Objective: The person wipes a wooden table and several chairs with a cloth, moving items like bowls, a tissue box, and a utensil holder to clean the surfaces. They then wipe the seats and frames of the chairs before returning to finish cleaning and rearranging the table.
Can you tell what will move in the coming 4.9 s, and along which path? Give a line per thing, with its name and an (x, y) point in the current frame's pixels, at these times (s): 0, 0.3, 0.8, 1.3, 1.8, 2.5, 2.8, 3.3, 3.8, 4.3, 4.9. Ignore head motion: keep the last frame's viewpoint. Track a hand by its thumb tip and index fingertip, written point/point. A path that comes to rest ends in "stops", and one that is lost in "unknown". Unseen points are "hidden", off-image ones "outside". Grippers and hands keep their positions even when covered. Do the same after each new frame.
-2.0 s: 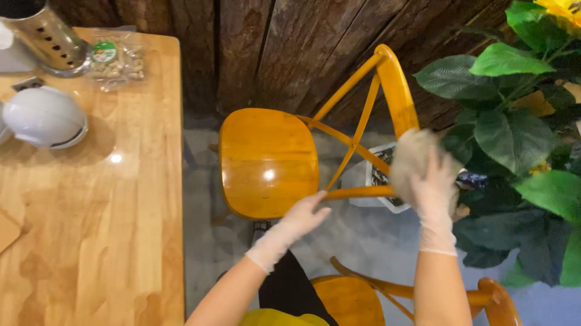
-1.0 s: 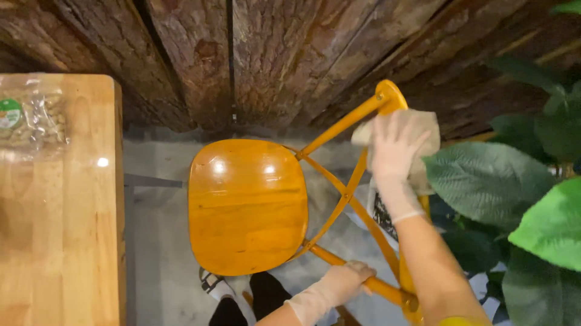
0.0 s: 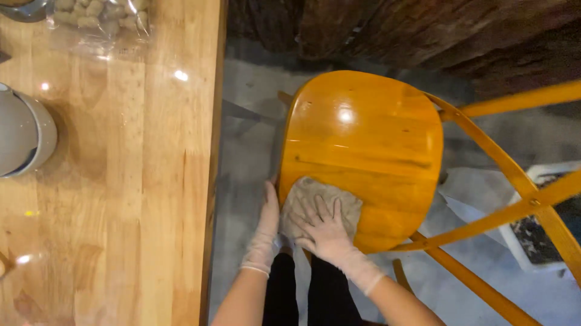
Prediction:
gray cleaning cloth: (320, 208) (320, 136) (331, 161) (351, 163) (355, 209) (393, 112) (386, 215) (390, 130) (292, 201) outside outside
left hand: (268, 184)/(279, 177) (266, 185)/(280, 179) (279, 180)/(278, 171) (306, 183)/(290, 159) (303, 177)/(288, 153) (299, 180)/(282, 156) (297, 176)/(282, 153) (294, 180)/(276, 155) (275, 213)/(245, 194) outside outside
right hand: (296, 243)/(291, 213) (298, 162)/(296, 142) (317, 184)/(321, 163) (330, 172)/(338, 142) (341, 221)/(342, 208) (377, 104)/(384, 81) (366, 216)/(396, 194) (367, 111)/(401, 103) (262, 222)/(255, 202) (220, 285)/(214, 281) outside

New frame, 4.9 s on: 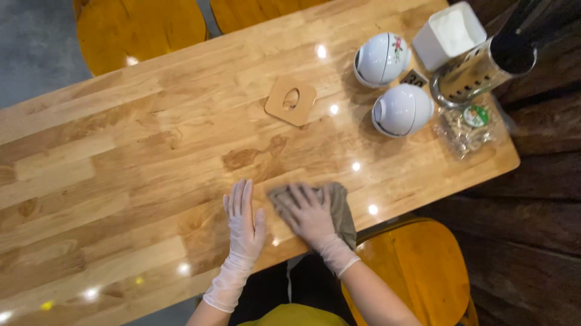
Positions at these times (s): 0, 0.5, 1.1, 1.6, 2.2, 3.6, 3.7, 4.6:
gray cleaning cloth: (322, 208) (353, 125) stops
tan tissue box lid: (290, 100) (290, 100) (310, 80) (250, 112) (267, 152) (266, 148) (267, 149) (265, 153)
white tissue box base: (448, 36) (448, 36) outside outside (254, 126) hidden hidden hidden
left hand: (262, 209)/(248, 182) (303, 153)/(289, 125) (332, 102)/(311, 86) (282, 123)/(255, 116) (305, 171)/(268, 160) (246, 153)/(235, 141) (245, 153)/(235, 141) (241, 153)/(233, 147)
right hand: (283, 214)/(282, 195) (397, 68)/(387, 74) (448, 11)/(444, 15) (375, 42)/(367, 40) (294, 156)/(289, 127) (275, 118)/(267, 118) (274, 119)/(268, 118) (269, 125)/(265, 123)

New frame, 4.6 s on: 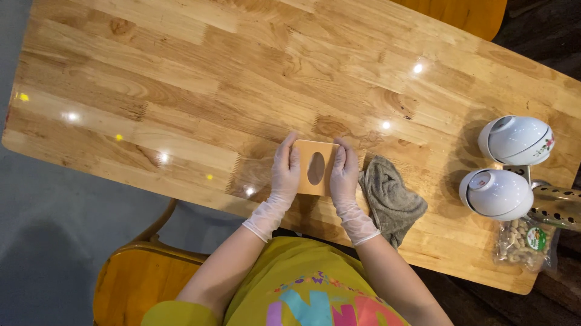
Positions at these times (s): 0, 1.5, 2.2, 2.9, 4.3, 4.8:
gray cleaning cloth: (390, 199) (331, 157) (366, 209) (373, 114) (477, 50) (445, 149)
tan tissue box lid: (315, 168) (311, 190) (323, 167) (273, 117) stops
white tissue box base: hidden hidden (321, 177) (293, 122) stops
left hand: (297, 149)/(294, 134) (329, 193)/(290, 147) (311, 189)/(318, 171) (347, 188)/(341, 155) (357, 171)/(356, 142) (360, 157)/(362, 130)
right hand: (340, 149)/(336, 141) (324, 176)/(311, 155) (371, 230)/(360, 206) (357, 133)/(352, 115) (445, 48)/(459, 37) (394, 169)/(405, 155)

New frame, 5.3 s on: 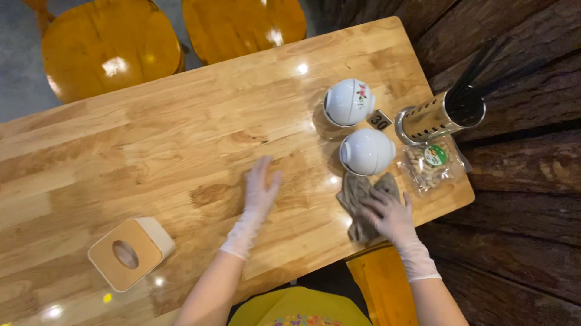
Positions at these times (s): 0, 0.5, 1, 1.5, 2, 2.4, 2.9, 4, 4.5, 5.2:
gray cleaning cloth: (366, 204) (351, 195) (351, 195) (351, 195) (351, 195) (351, 195) (351, 195) (333, 60) (390, 38) (388, 217)
plain white bowl set: (367, 152) (360, 159) (236, 199) (244, 195) stops
white bowl set with flower pattern: (349, 102) (349, 102) (349, 102) (332, 107) (254, 117) (207, 136) (236, 134) stops
small table number 30 sign: (379, 120) (379, 120) (379, 120) (379, 120) (379, 120) (379, 120) (300, 148) (283, 187) stops
left hand: (279, 175)/(269, 158) (344, 157)/(334, 145) (213, 184)/(220, 186) (301, 104)/(294, 97) (243, 101)/(237, 104) (197, 113)/(175, 112) (282, 133)/(263, 109) (336, 202)/(321, 175) (330, 197)/(317, 172) (329, 192)/(320, 165)
right hand: (368, 211)/(370, 197) (391, 156)/(371, 158) (262, 190)/(253, 185) (370, 104)/(361, 102) (276, 109)/(275, 100) (296, 110)/(305, 89) (300, 158)/(301, 140) (321, 89)/(318, 76) (373, 53)/(388, 45) (371, 234)/(373, 215)

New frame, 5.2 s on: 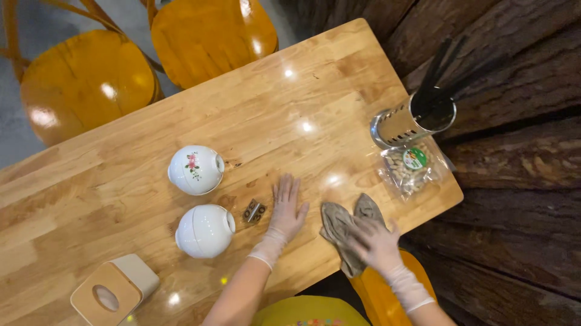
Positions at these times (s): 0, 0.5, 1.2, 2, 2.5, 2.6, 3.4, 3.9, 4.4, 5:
gray cleaning cloth: (351, 231) (357, 230) (357, 230) (357, 230) (355, 231) (360, 233) (382, 206) (397, 181) (371, 172) (437, 198)
steel holder with black chopsticks: (411, 119) (389, 120) (285, 131) stops
peanut bag with green label: (413, 167) (413, 167) (397, 163) (294, 215) (216, 253) stops
clear peanut bag: hidden hidden hidden (282, 225) (266, 229) (267, 232) (269, 226) stops
left hand: (307, 203)/(296, 177) (308, 205)/(298, 181) (309, 203)/(299, 178) (280, 210)/(276, 186) (308, 228)/(306, 209) (317, 228)/(313, 209) (325, 201)/(315, 182) (333, 201)/(318, 173) (330, 209)/(312, 171) (328, 213)/(307, 172)
right hand: (353, 243)/(353, 223) (389, 131)/(394, 129) (392, 173)/(438, 187) (287, 236)/(294, 208) (359, 217)/(369, 212) (371, 216)/(377, 214) (346, 206)/(357, 178) (363, 186)/(363, 175) (336, 199)/(333, 183) (424, 212)/(426, 194)

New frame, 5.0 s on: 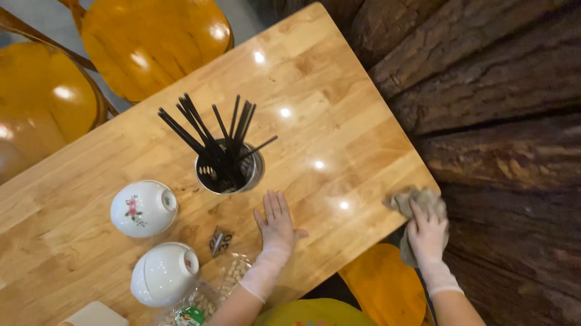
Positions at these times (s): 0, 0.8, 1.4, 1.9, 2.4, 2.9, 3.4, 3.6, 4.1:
gray cleaning cloth: (418, 217) (336, 87) (276, 87) (291, 222) (273, 234) stops
steel holder with black chopsticks: (229, 167) (229, 167) (229, 167) (229, 167) (268, 122) (336, 77) (309, 77) stops
peanut bag with green label: (188, 310) (188, 310) (188, 310) (188, 310) (188, 310) (188, 310) (188, 310) (188, 310) (171, 279)
clear peanut bag: (235, 272) (235, 272) (235, 272) (235, 272) (235, 272) (235, 272) (235, 272) (235, 272) (224, 241)
left hand: (307, 235)/(278, 195) (309, 250)/(279, 211) (309, 239)/(280, 199) (229, 184)/(238, 181) (249, 126)/(249, 115) (329, 103)/(313, 89) (58, 323)/(75, 286) (104, 298)/(109, 276) (176, 279)/(148, 283)
right hand: (410, 218)/(410, 199) (327, 127)/(323, 100) (280, 124)/(268, 112) (291, 245)/(283, 229) (278, 142)/(290, 112) (355, 94)/(365, 75) (272, 226)/(266, 219) (234, 234)/(229, 226) (237, 239)/(237, 203)

